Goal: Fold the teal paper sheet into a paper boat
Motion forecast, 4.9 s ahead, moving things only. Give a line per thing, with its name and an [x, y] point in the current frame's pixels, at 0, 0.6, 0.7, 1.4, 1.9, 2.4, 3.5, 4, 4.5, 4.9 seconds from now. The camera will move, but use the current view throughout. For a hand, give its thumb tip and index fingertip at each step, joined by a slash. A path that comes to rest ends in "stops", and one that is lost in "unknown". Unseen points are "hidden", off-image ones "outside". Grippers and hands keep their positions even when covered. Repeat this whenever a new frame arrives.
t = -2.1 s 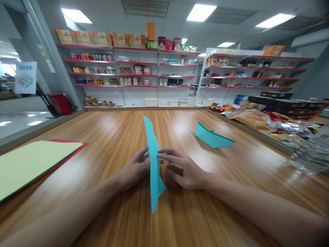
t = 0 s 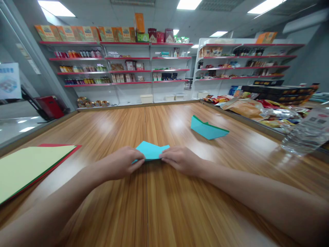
teal folded paper sheet: [152, 152] [139, 169] [134, 171] [146, 155] [146, 158] [136, 164] [137, 164] [144, 160] [145, 158] [144, 171]
left hand: [144, 162]/[142, 168] [153, 177]/[147, 179] [149, 171]/[143, 180] [144, 172]/[144, 169] [151, 164]/[146, 168] [147, 161]/[146, 133] [135, 156]/[139, 152] [145, 178]/[138, 175] [145, 170]/[141, 173] [153, 177]/[147, 178]
right hand: [163, 160]/[159, 162] [162, 167]/[158, 169] [163, 164]/[156, 163] [166, 149]/[164, 153] [162, 163]/[153, 166] [161, 163]/[153, 165] [162, 163]/[154, 163] [163, 163]/[158, 163] [162, 163]/[158, 163] [165, 166]/[159, 168]

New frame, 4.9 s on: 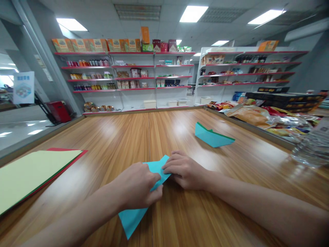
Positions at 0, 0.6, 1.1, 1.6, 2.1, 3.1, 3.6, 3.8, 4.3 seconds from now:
teal folded paper sheet: [150, 180] [154, 178] [151, 174] [151, 173] [154, 163] [156, 159] [159, 159] [160, 160] [164, 163]
left hand: [159, 186]/[153, 188] [164, 190]/[161, 183] [159, 182]/[154, 184] [157, 182]/[155, 182] [152, 175]/[156, 176] [156, 175]/[160, 157] [157, 175]/[159, 159] [161, 177]/[160, 160] [156, 169]/[152, 153]
right hand: [171, 175]/[165, 177] [170, 176]/[167, 179] [167, 178]/[165, 177] [168, 176]/[162, 175] [169, 170]/[161, 171] [164, 176]/[158, 162] [167, 172]/[159, 161] [164, 174]/[157, 162] [169, 168]/[162, 162]

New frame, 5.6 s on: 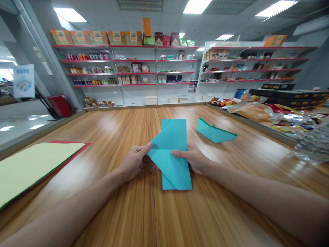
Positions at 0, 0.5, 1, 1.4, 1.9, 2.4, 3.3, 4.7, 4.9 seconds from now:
teal folded paper sheet: [171, 152] [170, 161] [167, 160] [167, 146] [163, 153] [157, 153] [154, 162] [161, 151] [162, 151]
left hand: [152, 144]/[155, 159] [155, 160]/[157, 163] [154, 153]/[158, 151] [145, 140]/[151, 138] [169, 175]/[175, 159] [163, 166]/[165, 167] [158, 167]/[148, 176] [154, 164]/[163, 156] [154, 163]/[164, 156]
right hand: [173, 154]/[168, 147] [175, 145]/[172, 155] [176, 150]/[175, 130] [180, 151]/[170, 143] [174, 162]/[165, 161] [171, 163]/[161, 164] [171, 164]/[166, 166] [175, 160]/[165, 158] [175, 163]/[162, 159]

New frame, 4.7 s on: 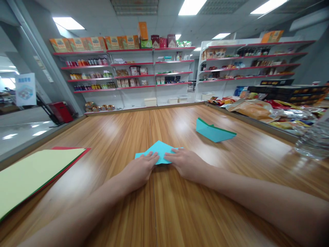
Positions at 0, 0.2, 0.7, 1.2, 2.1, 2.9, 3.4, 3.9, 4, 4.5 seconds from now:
teal folded paper sheet: [160, 153] [160, 153] [159, 153] [162, 152] [158, 152] [159, 152] [159, 153] [156, 165] stops
left hand: [153, 167]/[162, 159] [153, 166]/[163, 158] [147, 162]/[143, 170] [157, 166]/[164, 165] [146, 163]/[152, 162] [144, 163]/[150, 157] [150, 164]/[153, 165] [151, 168]/[138, 172] [150, 169]/[136, 170] [150, 171]/[136, 173]
right hand: [173, 162]/[164, 160] [174, 165]/[161, 161] [176, 158]/[174, 161] [168, 164]/[162, 165] [179, 157]/[173, 159] [177, 160]/[170, 156] [175, 158]/[174, 160] [172, 159]/[172, 160] stops

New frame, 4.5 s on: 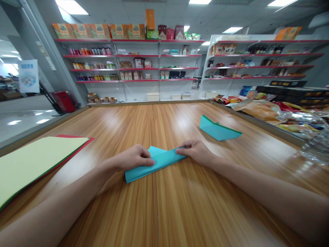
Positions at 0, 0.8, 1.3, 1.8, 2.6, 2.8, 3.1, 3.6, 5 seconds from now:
teal folded paper sheet: [159, 161] [160, 171] [166, 172] [163, 179] [162, 186] [160, 188] stops
left hand: [155, 164]/[141, 165] [168, 171]/[157, 175] [174, 160]/[172, 164] [176, 162]/[174, 171] [176, 160]/[179, 172] [176, 160]/[181, 172] [176, 162]/[181, 171] [175, 161]/[179, 172] [173, 158]/[173, 173]
right hand: [177, 152]/[176, 153] [176, 149]/[175, 141] [171, 151]/[169, 157] [175, 145]/[179, 165] [177, 148]/[180, 170] [175, 153]/[180, 174] [176, 149]/[180, 168] [174, 152]/[179, 173] [173, 161]/[178, 182]

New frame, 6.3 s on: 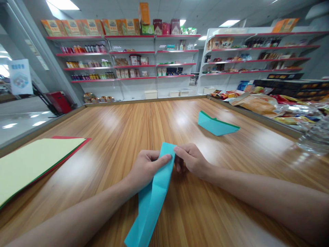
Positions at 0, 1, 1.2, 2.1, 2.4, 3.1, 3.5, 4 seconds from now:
left hand: [172, 156]/[169, 170] [170, 155]/[169, 170] [170, 155]/[169, 170] [171, 155]/[170, 171] [172, 158]/[172, 171] [175, 161]/[181, 173] [174, 163]/[177, 172] [172, 159]/[174, 169]
right hand: [173, 149]/[177, 166] [169, 159]/[179, 182] [168, 160]/[178, 181] [171, 161]/[177, 175] [173, 161]/[179, 171] [169, 156]/[182, 177] [175, 145]/[182, 172] [173, 161]/[178, 176]

